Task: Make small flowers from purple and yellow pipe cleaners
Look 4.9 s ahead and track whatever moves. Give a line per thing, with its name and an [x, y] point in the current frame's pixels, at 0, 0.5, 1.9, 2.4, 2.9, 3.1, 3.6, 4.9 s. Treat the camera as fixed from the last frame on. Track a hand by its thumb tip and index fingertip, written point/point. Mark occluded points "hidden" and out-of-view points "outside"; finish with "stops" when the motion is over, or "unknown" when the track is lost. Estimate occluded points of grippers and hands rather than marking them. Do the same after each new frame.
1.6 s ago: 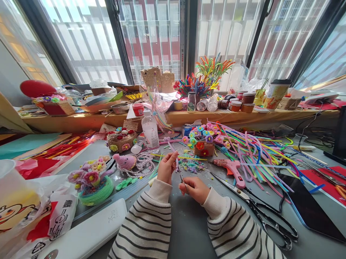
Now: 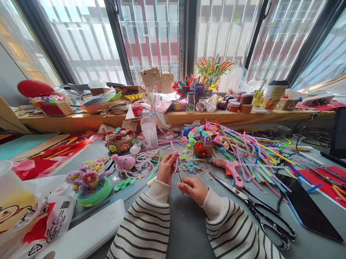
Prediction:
left hand: [178, 154]/[178, 156] [174, 153]/[175, 154] [171, 151]/[172, 153] [172, 152]/[172, 155] stops

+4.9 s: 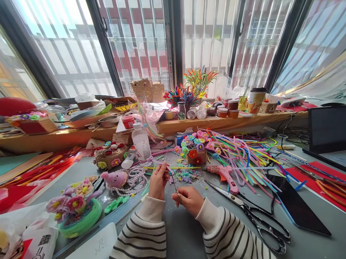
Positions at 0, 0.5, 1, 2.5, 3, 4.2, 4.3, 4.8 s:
thin metal needle tool: [175, 188] [176, 188] [181, 181] [177, 187] stops
left hand: [168, 165]/[168, 167] [166, 163]/[167, 165] [165, 163]/[167, 163] [167, 163]/[170, 164] [171, 165]/[175, 166] stops
right hand: [172, 194]/[177, 208] [172, 194]/[177, 208] [177, 186]/[179, 199] [172, 194]/[181, 206] [170, 198]/[181, 207] [171, 196]/[181, 206] [172, 194]/[182, 205] [174, 197]/[178, 210]

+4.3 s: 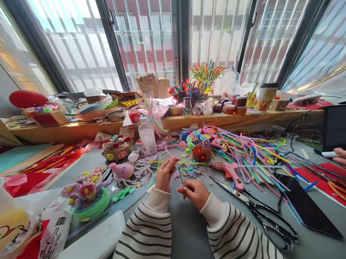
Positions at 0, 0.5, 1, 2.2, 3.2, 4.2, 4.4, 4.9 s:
purple pipe cleaner flower: [176, 165] [175, 164] [174, 165] [177, 164] [188, 170] [179, 193] [179, 194] [179, 189]
thin metal needle tool: [182, 182] [181, 182] [181, 183] [194, 174] [199, 171] [188, 178] stops
left hand: [175, 159]/[179, 160] [175, 158]/[179, 160] [174, 159]/[178, 159] [178, 160]/[182, 159] [187, 169]/[190, 166] [189, 169]/[178, 167] [189, 170]/[178, 167] [187, 168]/[181, 166]
right hand: [177, 187]/[187, 198] [179, 190]/[182, 203] [176, 190]/[186, 201] [189, 173]/[186, 180] [195, 170]/[193, 173] [187, 185]/[185, 195] [185, 185]/[189, 197] [183, 184]/[194, 195]

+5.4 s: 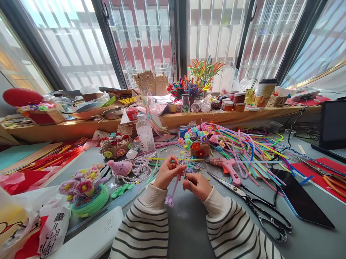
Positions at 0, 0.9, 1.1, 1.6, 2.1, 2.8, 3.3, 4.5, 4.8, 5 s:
purple pipe cleaner flower: [174, 190] [172, 188] [174, 187] [177, 192] [175, 188] [172, 191] [175, 191] [176, 194] [179, 195] [179, 195]
thin metal needle tool: [186, 176] [186, 176] [186, 174] [186, 175] [185, 173] [185, 173] [185, 174] [186, 171] stops
left hand: [186, 166]/[177, 162] [186, 164]/[177, 164] [184, 163]/[179, 163] [185, 165]/[181, 170] [182, 162]/[177, 168] [184, 166]/[179, 171] [183, 164]/[177, 170] [185, 170]/[179, 174] stops

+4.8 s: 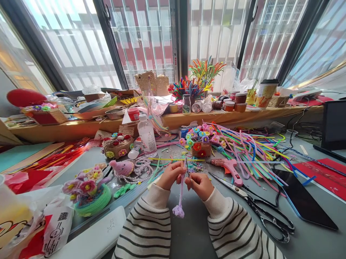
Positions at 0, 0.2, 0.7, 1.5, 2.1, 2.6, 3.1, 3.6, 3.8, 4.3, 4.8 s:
right hand: [185, 178]/[189, 190] [187, 177]/[188, 189] [187, 177]/[188, 189] [188, 176]/[186, 188] [188, 177]/[182, 186] [189, 175]/[184, 187] [189, 175]/[186, 187] stops

